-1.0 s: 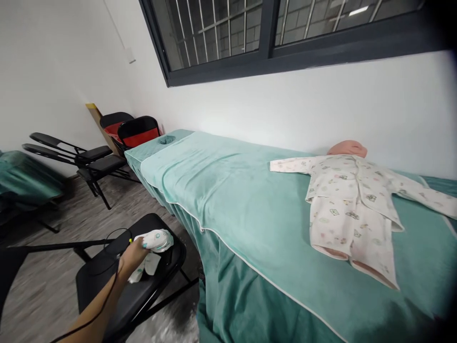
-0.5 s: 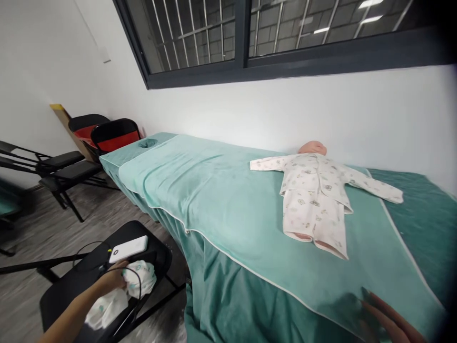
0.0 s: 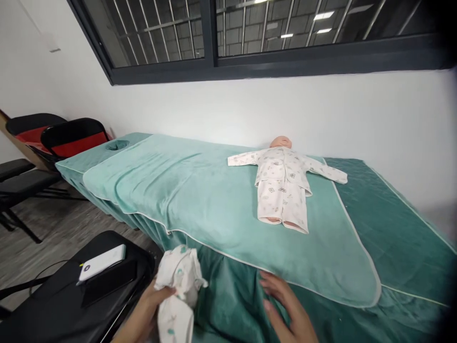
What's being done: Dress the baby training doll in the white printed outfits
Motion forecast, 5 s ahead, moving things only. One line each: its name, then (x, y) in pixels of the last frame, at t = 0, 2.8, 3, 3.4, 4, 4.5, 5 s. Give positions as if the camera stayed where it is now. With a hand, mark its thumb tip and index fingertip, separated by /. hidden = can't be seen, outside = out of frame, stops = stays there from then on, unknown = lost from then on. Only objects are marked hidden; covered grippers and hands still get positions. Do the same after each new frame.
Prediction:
white baby garment with teal prints: (179, 288) (371, 212) stops
left hand: (173, 283)/(176, 271) (271, 143)/(270, 140) (274, 148)/(276, 146) (280, 144)/(283, 143) (280, 145)/(285, 143) (281, 146)/(284, 144) (281, 150)/(285, 148)
right hand: (270, 297)/(265, 273) (350, 159)/(375, 126) (296, 150)/(297, 139) (286, 146)/(285, 145) (285, 148)/(282, 146) (290, 146)/(287, 145) (289, 155)/(285, 151)

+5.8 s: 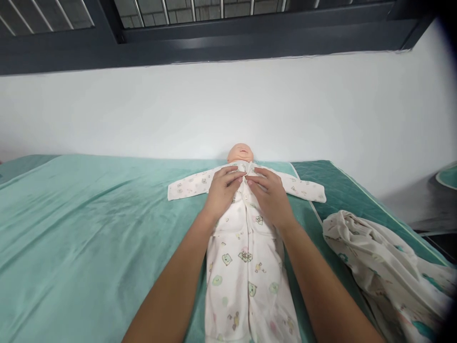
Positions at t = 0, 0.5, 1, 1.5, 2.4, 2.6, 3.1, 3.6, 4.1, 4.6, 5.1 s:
white printed baby shirt: (245, 195) (246, 196) (248, 195) (246, 198) (246, 196) (246, 196) (247, 196) (247, 196) (250, 196) (269, 187) (282, 197)
left hand: (241, 179)/(248, 174) (241, 178)/(250, 173) (236, 184)/(254, 180) (237, 189)/(245, 186) (245, 196)/(246, 199) (245, 196)/(246, 199) (244, 196)/(248, 198) (248, 200)/(249, 197) (234, 184)/(233, 183) (217, 184)/(213, 180) (194, 184)/(197, 171)
right hand: (250, 182)/(245, 178) (250, 176)/(251, 176) (260, 179)/(258, 180) (252, 193)/(252, 192) (251, 201)/(249, 198) (250, 200)/(249, 200) (251, 198)/(251, 200) (248, 201)/(249, 200) (260, 193)/(262, 196) (270, 189)/(276, 181) (297, 193)/(303, 185)

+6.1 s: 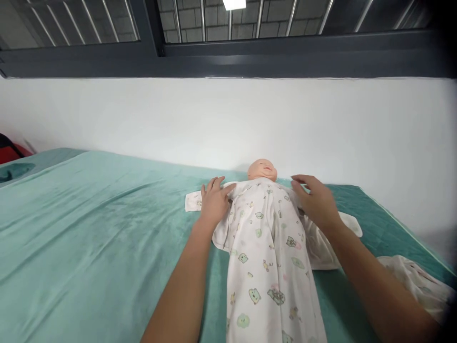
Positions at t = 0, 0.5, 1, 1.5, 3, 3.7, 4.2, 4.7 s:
white printed baby shirt: (228, 219) (224, 223) (223, 224) (230, 220) (318, 244) (316, 237) stops
baby training doll: (264, 219) (265, 221) (266, 223) (282, 225) (268, 221) (268, 221) (261, 213) (258, 213)
left hand: (224, 194)/(233, 185) (220, 191)/(225, 185) (220, 192)/(225, 187) (214, 195)/(223, 186) (219, 198)/(223, 185) (284, 188)/(290, 185) (309, 205)/(306, 199) (305, 207)/(304, 200)
right hand: (293, 184)/(289, 179) (232, 196)/(231, 189) (226, 199)/(226, 191) (244, 185)/(243, 182) (306, 200)/(301, 193) (314, 198)/(309, 195) (316, 198)/(309, 200) (319, 199)/(313, 201)

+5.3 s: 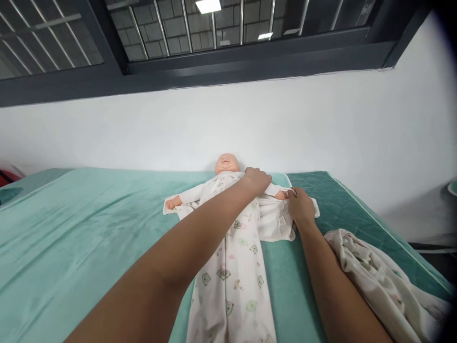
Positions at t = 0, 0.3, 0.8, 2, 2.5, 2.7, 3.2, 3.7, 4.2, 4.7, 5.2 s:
white printed baby shirt: (276, 218) (273, 217) (275, 219) (275, 228) stops
white printed baby pants: (234, 272) (234, 272) (234, 272) (225, 271) (227, 276) (228, 281) (230, 282) (231, 285) (231, 289) (228, 285) (231, 279)
baby training doll: (228, 208) (224, 207) (226, 209) (223, 215) stops
left hand: (261, 187)/(266, 183) (257, 184)/(261, 181) (262, 188)/(267, 183) (217, 205)/(224, 196) (224, 215)/(221, 194) (226, 219)/(220, 194) (227, 218)/(223, 206) (224, 217)/(218, 217) (219, 217)/(216, 217) (218, 214)/(216, 215) (221, 212)/(216, 214)
right hand: (291, 191)/(288, 190) (290, 191)/(287, 189) (302, 189)/(302, 183) (233, 209)/(238, 184) (236, 208)/(234, 195) (236, 210)/(237, 200) (241, 211)/(242, 213) (246, 217)/(247, 221) (245, 235)/(249, 238) (251, 219)/(251, 202) (248, 205)/(243, 206)

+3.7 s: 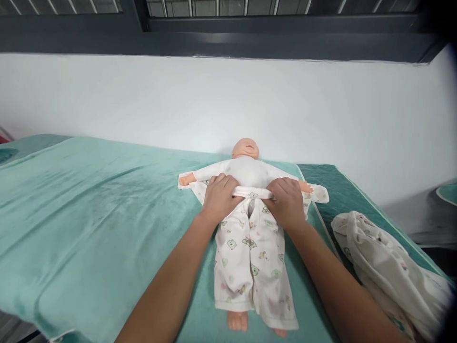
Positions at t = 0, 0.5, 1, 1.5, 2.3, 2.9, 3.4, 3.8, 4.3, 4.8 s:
left hand: (243, 192)/(237, 192) (237, 192)/(235, 191) (237, 188)/(236, 189) (241, 186)/(236, 187) (240, 187)/(238, 185) (248, 196)/(241, 195) (242, 205)/(235, 206) (244, 207)/(236, 206) (243, 206)/(235, 205) (246, 196)/(240, 194)
right hand: (265, 192)/(267, 196) (265, 209)/(269, 211) (274, 194)/(272, 180) (269, 181)/(260, 185) (272, 184)/(267, 175) (252, 210)/(262, 191) (263, 209)/(269, 208) (265, 221)/(274, 221) (270, 222)/(279, 225) (265, 224)/(272, 209)

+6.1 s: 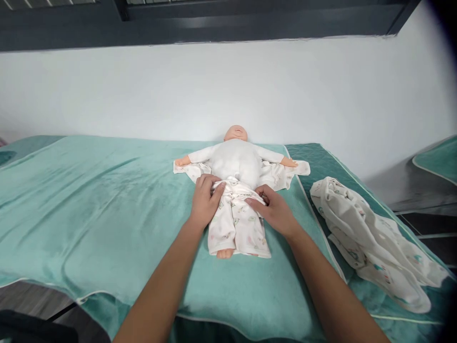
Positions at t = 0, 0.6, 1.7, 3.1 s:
white printed baby pants: (236, 217) (238, 220) (235, 205) (240, 217)
left hand: (222, 184)/(222, 184) (219, 192)/(212, 206) (226, 198)/(218, 178) (231, 214)/(224, 213)
right hand: (248, 200)/(257, 202) (247, 199)/(256, 194) (244, 191)/(254, 181) (250, 205)/(258, 210)

